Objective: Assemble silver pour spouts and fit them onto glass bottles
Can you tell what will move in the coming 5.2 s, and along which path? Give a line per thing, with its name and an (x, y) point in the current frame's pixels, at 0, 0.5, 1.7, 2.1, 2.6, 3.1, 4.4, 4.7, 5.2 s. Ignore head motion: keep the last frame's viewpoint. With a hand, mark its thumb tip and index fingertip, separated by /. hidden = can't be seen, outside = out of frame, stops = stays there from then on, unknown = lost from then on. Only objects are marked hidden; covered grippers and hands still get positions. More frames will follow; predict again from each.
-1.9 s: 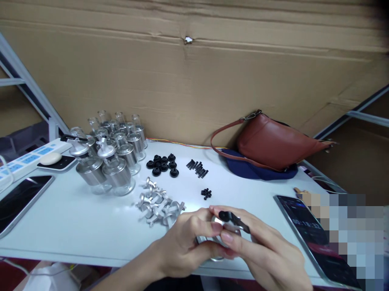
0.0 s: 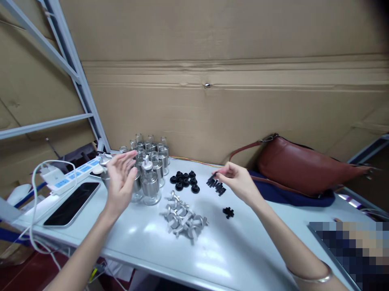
black plastic lever: (215, 174) (153, 153) hidden (141, 161) (142, 162) (143, 162) (145, 160) stops
left hand: (135, 168)/(123, 159) (150, 169)/(142, 151) (149, 170)/(147, 157) (148, 171)/(146, 159) (148, 170)/(148, 162) (144, 170)/(148, 161) (151, 219)/(156, 207) (201, 245)/(203, 214) (201, 239)/(195, 221)
right hand: (217, 174)/(221, 176) (157, 156)/(155, 157) (145, 160)/(139, 162) (143, 161)/(137, 164) (141, 162)/(145, 166) (145, 165)/(143, 171) (185, 197)/(184, 197) (199, 231)/(189, 214) (197, 218)/(197, 220)

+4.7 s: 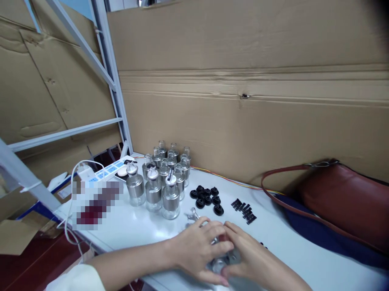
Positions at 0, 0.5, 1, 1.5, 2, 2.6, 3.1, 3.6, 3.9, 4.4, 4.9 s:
silver pour spout: hidden (229, 247) (226, 248) (230, 218) (238, 227) (225, 238) (219, 235) (221, 240) (221, 239) (221, 239) (222, 243)
left hand: (230, 287)/(231, 246) (227, 276)/(219, 249) (224, 264)/(215, 253) (220, 252)/(217, 257) (220, 254)/(220, 247) (216, 250)/(221, 235) (215, 241)/(219, 232) (211, 241)/(221, 237) (209, 240)/(222, 236) (210, 240)/(220, 238) (209, 242)/(221, 241)
right hand: (225, 265)/(212, 240) (222, 247)/(222, 249) (228, 248)/(224, 247) (235, 223)/(228, 214) (241, 224)/(240, 224) (229, 233)/(226, 232) (232, 225)/(224, 226) (264, 226)/(260, 232) (263, 235)/(263, 242) (262, 233)/(260, 238) (264, 234)/(259, 232)

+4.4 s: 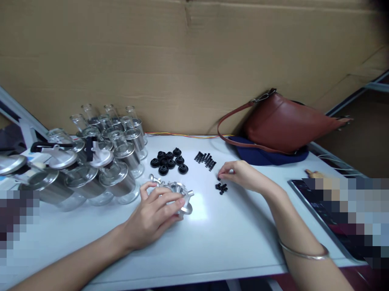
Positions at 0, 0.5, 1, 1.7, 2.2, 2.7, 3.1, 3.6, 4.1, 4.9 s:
silver pour spout: (186, 204) (188, 207) (190, 210) (190, 208) (192, 210) (193, 213) (193, 213) (192, 213) (191, 210) (192, 200)
small black spout tip: (218, 178) (220, 177) (208, 175) (201, 197) (204, 201) (205, 203) (205, 204) (204, 204) (203, 200) hidden
left hand: (175, 210)/(185, 204) (175, 212)/(186, 206) (176, 215)/(188, 208) (176, 214)/(188, 206) (176, 214)/(190, 208) (177, 217)/(191, 208) (177, 215)/(190, 207) (178, 217)/(189, 207) (175, 212)/(189, 203) (177, 216)/(173, 222)
right hand: (221, 176)/(220, 181) (223, 176)/(218, 176) (207, 179)/(201, 177) (201, 204)/(205, 197) (207, 202)/(185, 188) (208, 206)/(192, 203) (208, 206)/(194, 204) (207, 206)/(194, 203) (206, 203)/(192, 200) (203, 191)/(198, 192)

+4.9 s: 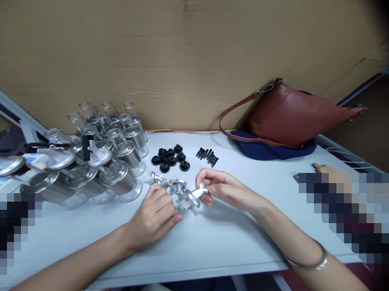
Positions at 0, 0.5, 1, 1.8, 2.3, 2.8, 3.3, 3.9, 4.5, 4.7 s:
silver pour spout: (194, 197) (210, 176) (222, 169) (225, 161) (213, 172) (206, 171) (204, 173) (200, 173) stops
black ribbed rubber stopper: (185, 166) (185, 166) (185, 166) (193, 167) (195, 175) (193, 173) stops
left hand: (178, 214)/(175, 219) (168, 210)/(168, 218) (180, 160)/(182, 159) (184, 162)/(186, 166) (184, 173)/(184, 176) (181, 173)/(183, 175) (182, 177)/(185, 172) (192, 176)/(186, 169) (194, 177)/(187, 172) (193, 179)/(188, 171)
right hand: (205, 188)/(200, 189) (206, 160)/(214, 172) (226, 149)/(219, 164) (231, 145)/(231, 161) (217, 160)/(221, 169) (212, 172)/(213, 171) (207, 175)/(208, 172) (205, 176)/(202, 174) stops

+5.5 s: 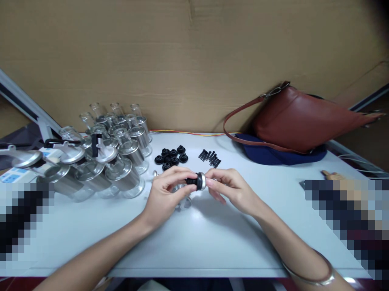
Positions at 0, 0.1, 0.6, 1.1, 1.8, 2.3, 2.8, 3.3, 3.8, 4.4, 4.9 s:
silver pour spout: (204, 181) (204, 181) (199, 178) (197, 179) (197, 174) (198, 174) (198, 175) (195, 183) (195, 184) (194, 176) (196, 171)
left hand: (195, 185)/(199, 179) (195, 185)/(199, 179) (192, 182)/(192, 176) (194, 179)/(191, 174) (193, 181)/(188, 175) (192, 178)/(191, 171) (196, 185)/(191, 175) (194, 193)/(197, 181) (191, 196)/(191, 185) (190, 188)/(182, 176) (195, 184)/(197, 173)
right hand: (203, 180)/(205, 191) (203, 180)/(206, 193) (201, 179)/(197, 186) (200, 181)/(200, 187) (201, 176)/(195, 171) (201, 182)/(195, 171) (201, 185)/(193, 176) (200, 192)/(193, 184) (202, 196)/(194, 187) (198, 191)/(198, 179) (200, 187)/(208, 181)

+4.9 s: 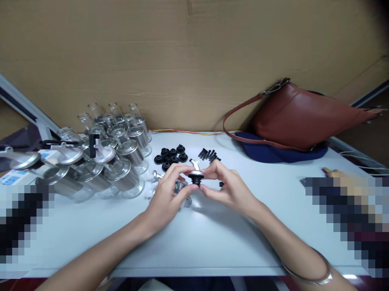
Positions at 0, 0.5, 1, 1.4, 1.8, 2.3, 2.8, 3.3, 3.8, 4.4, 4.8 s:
silver pour spout: (196, 171) (197, 173) (201, 183) (204, 189) (206, 190) (206, 193) (209, 196) (208, 194) (206, 194) (210, 200) (210, 202)
small black spout tip: (191, 160) (192, 162) (198, 173) (203, 176) (207, 178) (206, 178) (209, 182) (209, 177) (206, 176) (210, 183) (211, 184)
black ribbed rubber stopper: (196, 179) (195, 182) (198, 192) (201, 200) (202, 202) (200, 203) (202, 208) (202, 204) (200, 203) (203, 209) (204, 211)
black plastic lever: (217, 163) (217, 163) (217, 163) (220, 163) (215, 180) (216, 186) (218, 187) (219, 183) (216, 182) (221, 189) (221, 191)
left hand: (195, 183)/(196, 172) (191, 187)/(202, 176) (195, 194)/(208, 189) (197, 199)/(210, 193) (197, 200)/(211, 195) (203, 206)/(211, 197) (208, 211)/(214, 201) (207, 206)/(210, 192) (206, 209)/(209, 191) (210, 215)/(213, 200) (211, 219)/(213, 203)
right hand: (200, 186)/(207, 180) (224, 156)/(223, 160) (223, 160)/(221, 161) (224, 161)/(227, 163) (211, 173)/(213, 173) (211, 177)/(214, 178) (209, 180)/(210, 180) (215, 175)/(210, 177) (217, 186)/(210, 174) (224, 193)/(211, 174) (223, 193)/(217, 176)

